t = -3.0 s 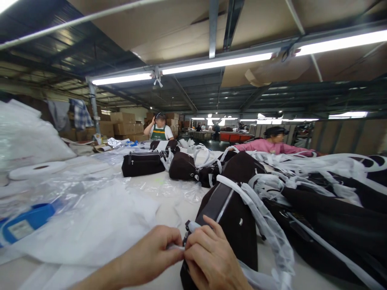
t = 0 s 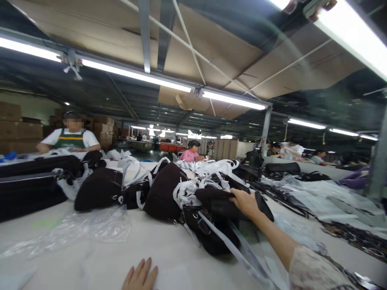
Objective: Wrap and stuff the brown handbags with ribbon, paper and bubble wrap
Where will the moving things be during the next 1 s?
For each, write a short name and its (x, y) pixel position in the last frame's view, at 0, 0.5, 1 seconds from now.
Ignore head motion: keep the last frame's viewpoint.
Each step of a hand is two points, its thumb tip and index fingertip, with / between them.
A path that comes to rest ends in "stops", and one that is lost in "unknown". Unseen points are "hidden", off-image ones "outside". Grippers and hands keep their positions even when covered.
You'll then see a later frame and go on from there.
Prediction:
dark brown handbag with leopard charm: (227, 205) (202, 217) (128, 254)

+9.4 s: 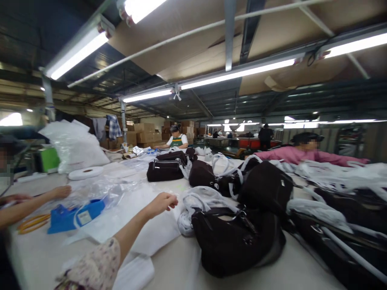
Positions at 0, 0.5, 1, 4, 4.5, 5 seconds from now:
dark brown handbag with leopard charm: (237, 240) (233, 235) (215, 242) (234, 244) stops
white wrapping paper sheet: hidden hidden (249, 234) outside outside outside
left hand: (177, 198)/(174, 202) (211, 191)/(210, 192) (194, 210)/(197, 211) (290, 267)/(280, 273) outside/(272, 285) outside

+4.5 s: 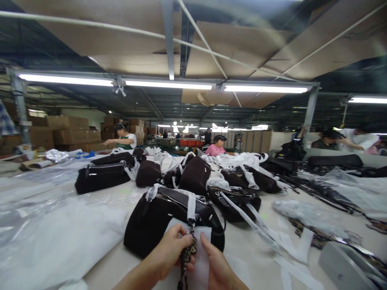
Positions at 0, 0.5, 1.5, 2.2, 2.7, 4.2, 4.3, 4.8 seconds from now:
white wrapping paper sheet: (195, 256) (193, 259) (194, 251) (189, 262) (192, 259) (193, 261) stops
left hand: (199, 233)/(188, 236) (190, 245)/(186, 247) (197, 240)/(196, 238) (191, 251)/(193, 244) (189, 250)/(190, 240) (186, 248)/(189, 238) (188, 244)/(190, 237) (188, 243)/(189, 241)
right hand: (196, 229)/(188, 246) (195, 235)/(183, 236) (191, 241)/(191, 235) (194, 245)/(190, 242) (190, 231)/(191, 250) (197, 249)/(193, 247) (194, 250)/(191, 244) (198, 245)/(196, 245)

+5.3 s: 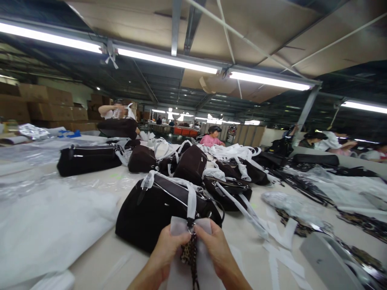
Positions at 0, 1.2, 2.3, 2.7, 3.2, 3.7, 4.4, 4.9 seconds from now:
white wrapping paper sheet: (190, 254) (187, 259) (187, 257) (187, 254) (185, 258) (182, 254) (187, 253) (186, 253)
left hand: (192, 236)/(190, 229) (190, 237)/(187, 231) (188, 231)/(190, 231) (183, 256)/(192, 231) (181, 253)/(192, 229) (178, 252)/(191, 237) (186, 225)/(184, 235) (189, 225)/(183, 227)
right hand: (194, 225)/(194, 226) (190, 235)/(192, 241) (184, 231)/(181, 232) (185, 229)/(181, 230) (184, 225)/(181, 225) (186, 222)/(185, 229) (186, 226)/(182, 232) (184, 225)/(179, 231)

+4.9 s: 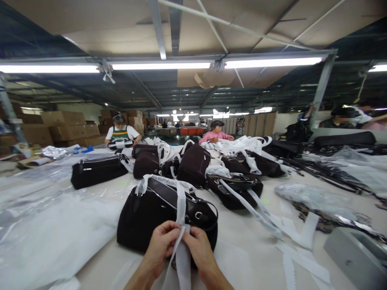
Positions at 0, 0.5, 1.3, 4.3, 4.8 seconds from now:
white wrapping paper sheet: (181, 258) (178, 260) (173, 261) (176, 272) (172, 271)
left hand: (182, 229)/(179, 230) (182, 228)/(188, 234) (184, 223)/(189, 236) (185, 234)/(186, 240) (180, 231)/(182, 241)
right hand: (178, 229)/(176, 235) (178, 232)/(177, 239) (184, 225)/(186, 242) outside (182, 242)/(186, 249)

